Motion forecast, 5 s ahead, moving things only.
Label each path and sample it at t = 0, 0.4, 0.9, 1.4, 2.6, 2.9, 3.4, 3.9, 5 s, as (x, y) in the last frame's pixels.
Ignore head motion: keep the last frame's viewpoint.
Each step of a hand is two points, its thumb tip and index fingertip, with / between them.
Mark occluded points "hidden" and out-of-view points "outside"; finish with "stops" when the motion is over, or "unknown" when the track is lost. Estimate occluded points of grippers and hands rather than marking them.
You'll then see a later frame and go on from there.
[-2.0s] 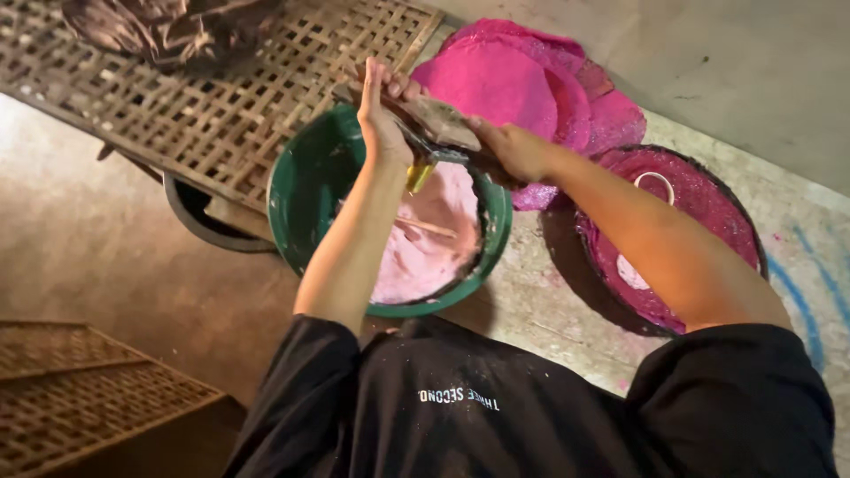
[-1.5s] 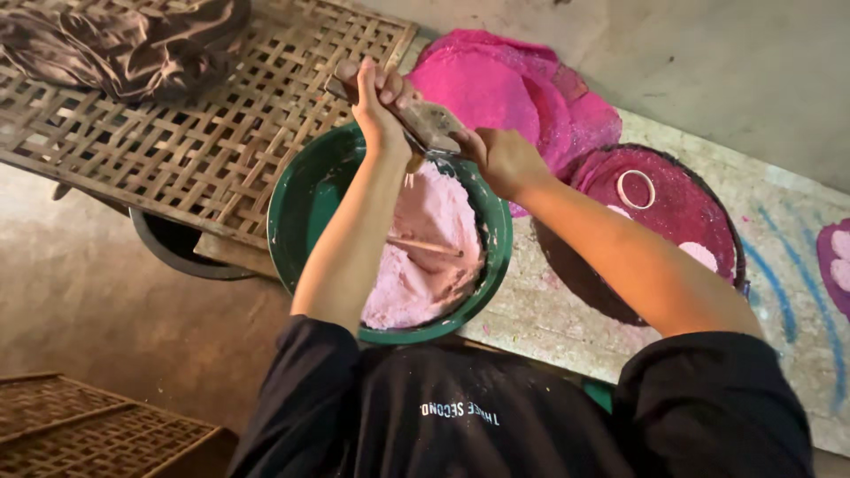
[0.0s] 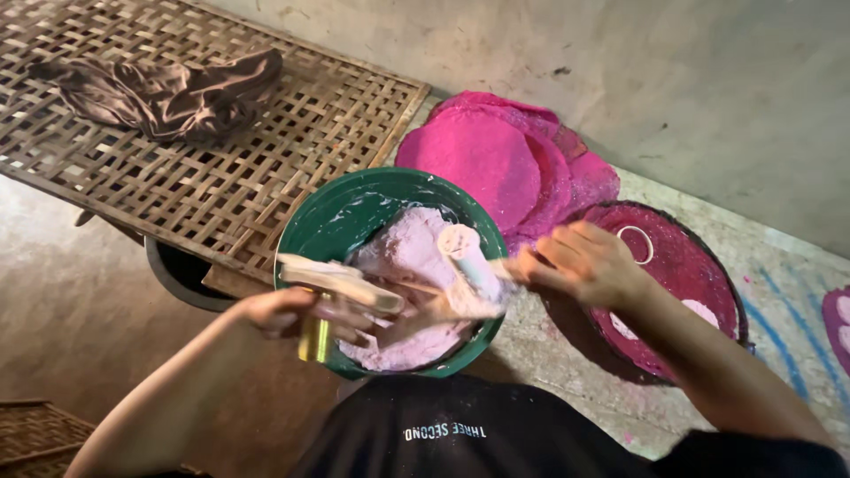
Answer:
wooden dough press with brass nozzle: (365, 299) (396, 279) (400, 284) (377, 257) (302, 286) (261, 289) (299, 282) (306, 353) (164, 311)
left hand: (319, 306)/(377, 297) (392, 321)/(404, 300) (399, 325)/(405, 319) (396, 286)/(397, 260) (323, 288)/(323, 279) (296, 315)/(298, 314) (340, 291)/(343, 293) (352, 343)/(354, 344) (219, 311)/(221, 310)
right hand: (531, 262)/(525, 256) (511, 262)/(498, 274) (486, 283)/(464, 294) (529, 279)/(483, 288) (517, 311)/(509, 304) (551, 331)/(545, 320) (566, 338)/(556, 330) (567, 369)/(557, 363) (552, 357)/(569, 344)

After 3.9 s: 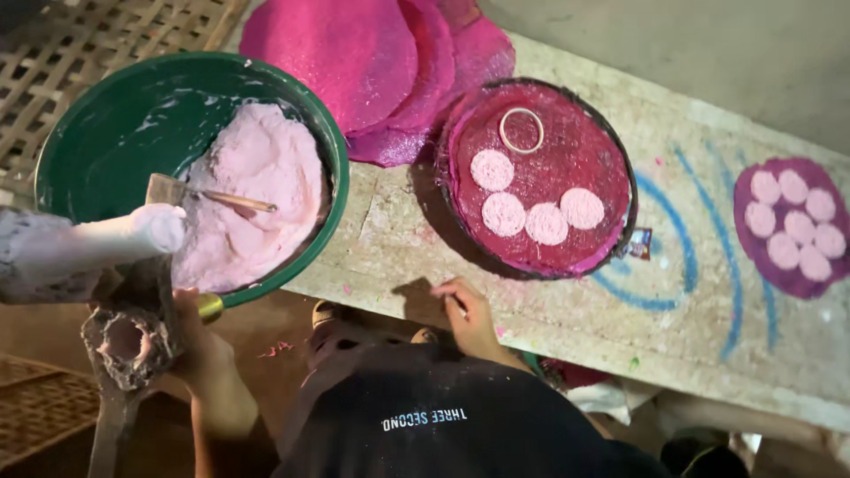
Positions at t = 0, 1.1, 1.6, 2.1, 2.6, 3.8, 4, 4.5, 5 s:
wooden dough press with brass nozzle: (117, 312) outside outside outside (13, 196) (148, 321) (64, 324) outside (16, 167)
wooden dough spatula: (231, 199) (231, 199) (231, 199) (231, 199) (231, 199) (231, 199) (231, 199) (179, 186) hidden
left hand: (183, 294)/(192, 293) outside outside outside (50, 163)/(57, 161) (220, 313)/(216, 303) (150, 307)/(146, 289) (50, 219)/(45, 224) (60, 161)/(45, 156)
right hand: (450, 297)/(438, 292) (440, 285)/(456, 270) (441, 279)/(445, 273) (442, 293)/(446, 284) (483, 303)/(489, 289) (609, 271)/(621, 261) (533, 252)/(539, 234) (224, 196)/(214, 180) (221, 159)/(231, 161)

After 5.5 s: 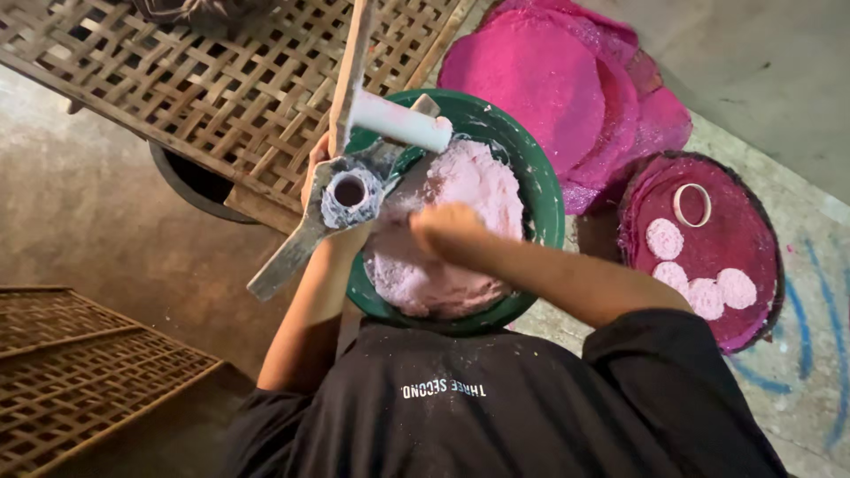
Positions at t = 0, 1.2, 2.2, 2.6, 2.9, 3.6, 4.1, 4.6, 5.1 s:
wooden dough press with brass nozzle: (349, 175) (447, 197) (390, 131) (364, 142) (392, 161) (391, 109) (428, 147) (403, 161) (370, 127)
wooden dough spatula: hidden hidden (508, 167) (522, 183) (484, 189) (467, 152) (467, 173) (455, 181) (456, 164)
left hand: (381, 171)/(365, 153) (469, 215)/(465, 183) (420, 155)/(380, 96) (414, 188)/(400, 153) (451, 194)/(422, 153) (405, 142)/(401, 91) (419, 167)/(420, 107) (408, 169)/(410, 136) (396, 150)/(385, 110)
right hand: (439, 244)/(429, 226) (507, 230)/(497, 212) (550, 238)/(546, 198) (559, 246)/(562, 204) (523, 263)/(520, 222) (488, 217)/(482, 186) (494, 205)/(486, 196) (510, 207)/(504, 197) (513, 207)/(508, 186)

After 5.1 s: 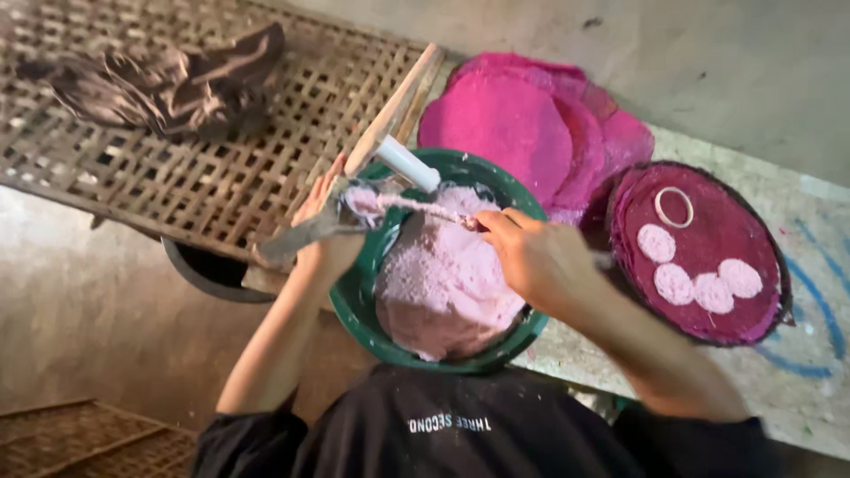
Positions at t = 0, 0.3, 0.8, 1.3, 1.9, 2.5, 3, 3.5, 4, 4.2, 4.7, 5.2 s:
wooden dough press with brass nozzle: (352, 193) (368, 174) (570, 260) (768, 359) (786, 291) (846, 293) (847, 294) (767, 252) (701, 227) (705, 230) (695, 218) (700, 217)
wooden dough spatula: (432, 210) (409, 215) (428, 259) (446, 302) stops
white ring mold: (673, 207) (673, 207) (673, 207) (673, 207) (673, 207) (673, 207) (673, 238) (698, 238) stops
round black tray with magenta mat: (696, 252) (696, 252) (696, 252) (696, 252) (716, 248) (681, 247) (717, 245) stops
left hand: (378, 207)/(362, 176) (367, 166)/(351, 149) (527, 306)/(533, 297) (768, 355)/(767, 346) (723, 220)/(715, 174) (626, 269)/(593, 243) (666, 265)/(671, 245) (701, 188)/(725, 174) (627, 169)/(641, 170) (633, 179)/(645, 182) (628, 155)/(644, 162) (635, 158)/(649, 162)
right hand: (488, 237)/(479, 220) (443, 257)/(441, 243) (689, 240)/(625, 175) (821, 385)/outside (803, 371)/(758, 339) (833, 356)/(805, 313) outside/(803, 304) (828, 268)/(754, 292) (753, 239)/(733, 288) (757, 243)/(740, 286) (733, 240)/(732, 283) (743, 231)/(734, 268)

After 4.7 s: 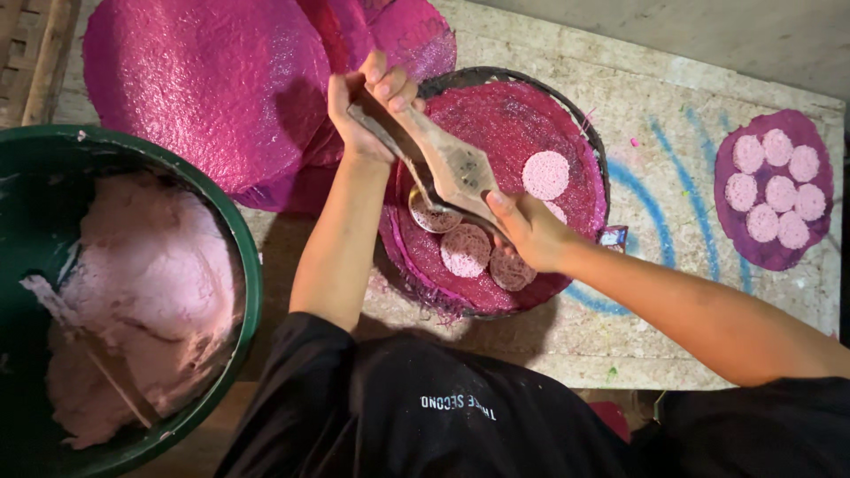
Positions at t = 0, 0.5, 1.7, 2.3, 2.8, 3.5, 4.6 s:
wooden dough press with brass nozzle: (449, 166) (459, 161) (650, 213) (628, 221) (522, 173) (516, 166) (611, 139)
white ring mold: (434, 208) (434, 208) (451, 198) (507, 200) (499, 195) stops
left hand: (348, 73)/(368, 84) (366, 72)/(385, 79) (442, 230)/(450, 146) (529, 187)/(526, 146) (418, 83)/(452, 109) (422, 75)/(445, 103) (507, 147)/(489, 117)
right hand: (492, 195)/(503, 241) (508, 179)/(507, 221) (673, 288)/(606, 238) (664, 277)/(602, 272) (570, 190)/(562, 220) (557, 185)/(552, 206) (639, 177)/(620, 200)

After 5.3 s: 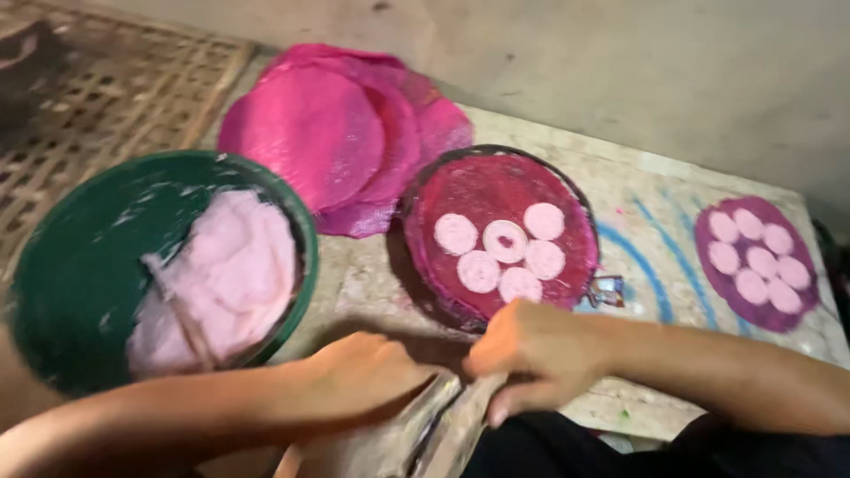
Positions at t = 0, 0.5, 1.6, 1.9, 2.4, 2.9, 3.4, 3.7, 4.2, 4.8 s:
wooden dough press with brass nozzle: (438, 425) (220, 334) (55, 316) (52, 312) (100, 280) (199, 273) (168, 257) (91, 239) (102, 210) (12, 216)
wooden dough spatula: hidden hidden hidden hidden (216, 264) (209, 287) (155, 286) (77, 226) (176, 243) (227, 305)
left hand: (410, 417)/(435, 396) (185, 373)/(226, 353) (88, 300)/(28, 283) (89, 298)/(37, 282) (123, 275)/(85, 256) (226, 284)/(210, 248) (182, 272)/(156, 224) (109, 248)/(66, 226) (106, 228)/(15, 189) (84, 253)/(84, 241)
right hand: (500, 429)/(496, 377) (322, 240)/(307, 237) (238, 259)/(246, 258) (239, 301)/(236, 301) (271, 263)/(259, 266) (246, 295)/(226, 287) (217, 287)/(205, 275) (191, 263)/(142, 231) (227, 260)/(209, 230) (234, 282)/(221, 247)

